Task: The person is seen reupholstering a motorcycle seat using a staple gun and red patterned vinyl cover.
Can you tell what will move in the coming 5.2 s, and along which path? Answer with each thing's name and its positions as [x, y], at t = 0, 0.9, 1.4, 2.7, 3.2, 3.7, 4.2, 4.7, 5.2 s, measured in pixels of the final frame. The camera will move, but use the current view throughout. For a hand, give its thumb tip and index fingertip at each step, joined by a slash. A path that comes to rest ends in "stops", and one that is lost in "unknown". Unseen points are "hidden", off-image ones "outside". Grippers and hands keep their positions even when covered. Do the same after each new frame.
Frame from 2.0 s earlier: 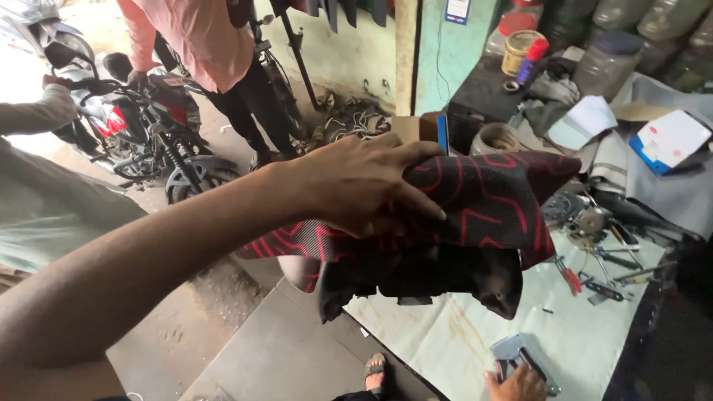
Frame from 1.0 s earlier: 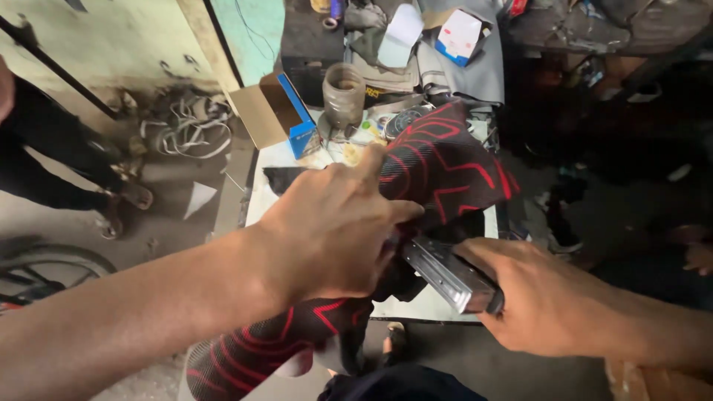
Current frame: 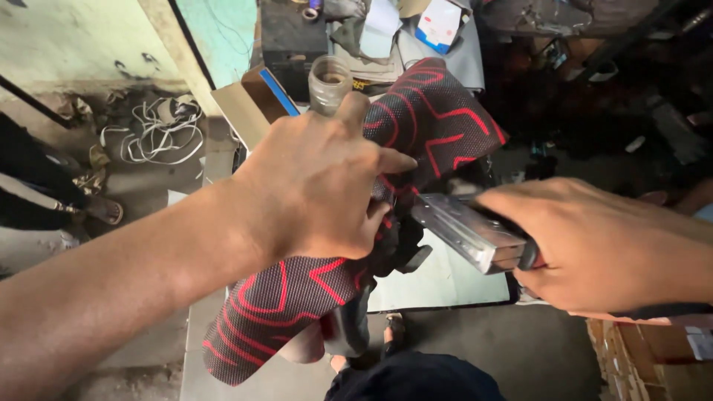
motorcycle seat with red patterned vinyl cover: [356, 228] [364, 206] [383, 202] [263, 309] [296, 265] [295, 279] [308, 300] [310, 303] [308, 290]
metal staple gun: [474, 233] [446, 221] [484, 272] [453, 270] stops
left hand: [380, 218]/[412, 169] [357, 221]/[383, 164] [362, 207]/[386, 155] outside/[207, 378] unknown
right hand: [530, 269]/[490, 231] [508, 260]/[469, 216] [463, 283]/[472, 270] [343, 279]/[350, 245] [364, 255]/[360, 242] [390, 245]/[372, 256] [355, 263]/[350, 266] [365, 264]/[368, 274] [371, 252]/[371, 262]

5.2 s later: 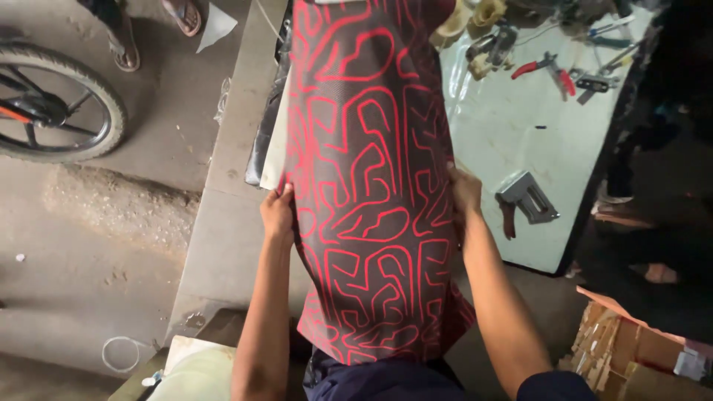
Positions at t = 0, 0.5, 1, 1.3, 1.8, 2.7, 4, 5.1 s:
motorcycle seat with red patterned vinyl cover: [373, 184] [316, 171] [383, 212] [374, 208] [350, 209] [341, 224] [392, 235] [388, 244]
left hand: [289, 183]/[295, 185] [245, 122]/[260, 113] [295, 172]/[311, 192] [315, 210]/[312, 201] [295, 302]/[281, 293] [282, 304]/[279, 299] [383, 283]/[342, 271] [369, 305]/[355, 275]
right hand: [452, 165]/[444, 174] [605, 154]/[575, 152] [421, 285]/[424, 274] [371, 272]/[373, 263] [350, 245]/[349, 243] [338, 258]/[338, 252] [338, 266]/[348, 261] [400, 285]/[369, 266]

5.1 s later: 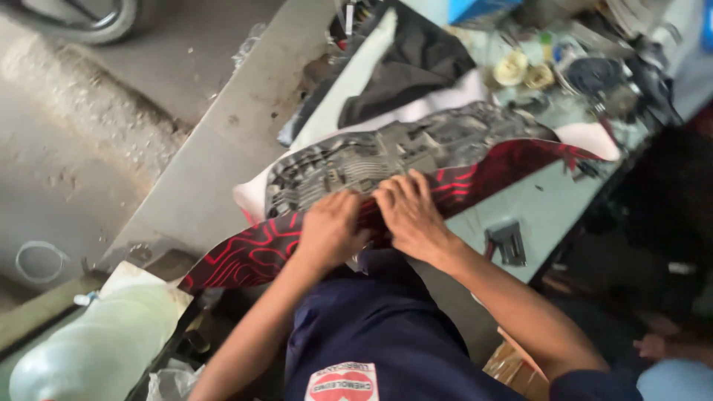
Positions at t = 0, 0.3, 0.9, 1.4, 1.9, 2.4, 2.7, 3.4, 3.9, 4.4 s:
motorcycle seat with red patterned vinyl cover: [401, 178] [411, 197] [422, 204] [423, 204] [443, 202] [439, 210] [432, 201] [434, 196] [461, 198] [526, 234]
metal staple gun: [506, 244] [506, 244] [499, 238] [451, 283] [462, 282] [462, 281] [480, 290] [491, 263] stops
left hand: [363, 228]/[362, 196] [397, 280]/[398, 270] [418, 284]/[421, 277] [421, 289]/[427, 277] [419, 289]/[433, 282] [417, 288]/[427, 284] [422, 283]/[432, 274] [422, 276]/[421, 238] [444, 287]/[426, 258] [458, 399]/[430, 365]
right hand: [396, 220]/[377, 192] [427, 275]/[423, 262] [492, 252]/[511, 234] [453, 306]/[456, 297] [447, 301]/[464, 303] [448, 295]/[462, 298] [477, 318]/[477, 311] [456, 265]/[457, 260] [391, 236]/[395, 218] [394, 225]/[395, 204]

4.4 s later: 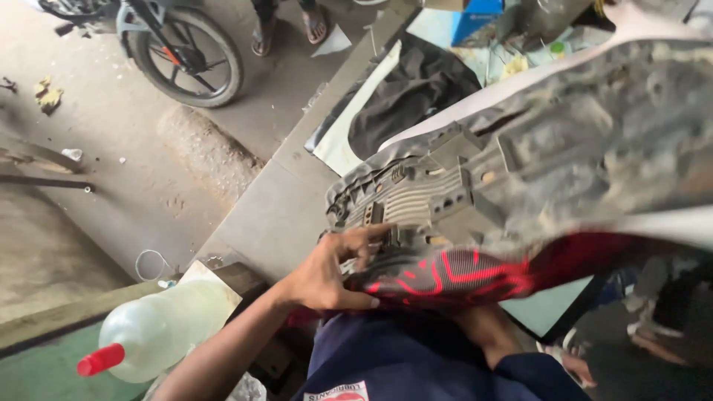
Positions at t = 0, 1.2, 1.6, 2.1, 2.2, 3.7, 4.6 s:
motorcycle seat with red patterned vinyl cover: [490, 195] [397, 215] [315, 325] [303, 268] [311, 257] [361, 241] [295, 272]
left hand: [374, 307]/[353, 272] [314, 255]/[333, 239] [393, 318]/[404, 308] [335, 276]/[328, 244] [347, 271]/[342, 239] [360, 221]/[359, 221] [337, 237]/[333, 236]
right hand: [385, 202]/[390, 185] [485, 291]/[487, 261] [269, 365]/[320, 327] [341, 235]/[351, 226] [390, 228]/[397, 210] [470, 198]/[477, 196] [354, 236]/[354, 229]

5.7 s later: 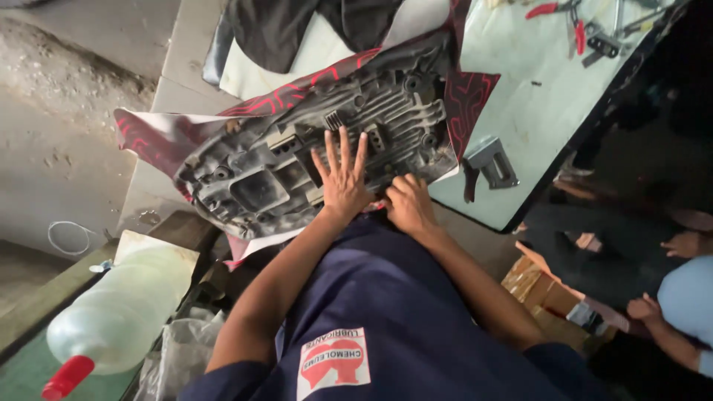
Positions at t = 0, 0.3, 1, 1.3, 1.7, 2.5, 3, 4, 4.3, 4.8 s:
motorcycle seat with red patterned vinyl cover: [317, 150] [319, 154] [316, 141] [314, 142] [311, 145] [320, 135] [330, 115] [321, 60] [346, 95] [351, 118]
metal staple gun: [489, 166] [489, 166] [441, 226] [385, 219] [379, 207] [489, 181] [498, 197] stops
left hand: [370, 186]/[364, 134] [372, 202]/[362, 137] [374, 201]/[361, 136] [373, 201]/[365, 140] [370, 194]/[367, 138] [400, 209]/[388, 154] [375, 184]/[400, 134] [447, 86]/[473, 50] [450, 99]/[469, 90] [474, 84]/[468, 77]
right hand: [387, 204]/[391, 201] [463, 180]/[483, 170] [438, 236]/[441, 239] [388, 237]/[393, 220] [380, 225]/[389, 213] [475, 192]/[497, 175] [462, 145]/[461, 133] [464, 104]/[485, 104] [477, 111]/[495, 106] [458, 107]/[460, 102]

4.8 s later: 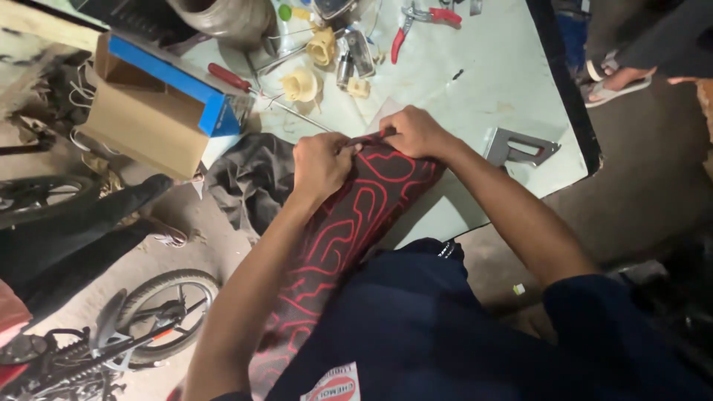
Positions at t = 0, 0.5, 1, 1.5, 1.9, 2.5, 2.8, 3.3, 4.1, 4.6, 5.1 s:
motorcycle seat with red patterned vinyl cover: [323, 245] [322, 244] [324, 249] [320, 249] [324, 244] [305, 258] [286, 271] [281, 291] [331, 269] [318, 260] [340, 270]
metal staple gun: [519, 151] [519, 151] [519, 151] [519, 151] [519, 151] [519, 151] [519, 151] [519, 151] [487, 125] [489, 225] [461, 236]
left hand: [355, 144]/[350, 141] [346, 150]/[345, 160] [351, 152]/[348, 171] [344, 154]/[356, 164] [351, 147]/[359, 165] [360, 163]/[363, 168] [293, 184]/[296, 180] [332, 267]/[315, 236] [425, 275]/[424, 250] [416, 267]/[419, 245] [420, 267]/[427, 247]
right hand: [386, 140]/[385, 133] [362, 154]/[367, 159] [367, 162]/[371, 162] [365, 161]/[369, 162] [370, 164]/[375, 163] [308, 209]/[298, 190] [298, 213]/[298, 196] [301, 253]/[321, 224] [461, 159]/[487, 113] [502, 242]/[502, 233] [457, 257]/[470, 250]

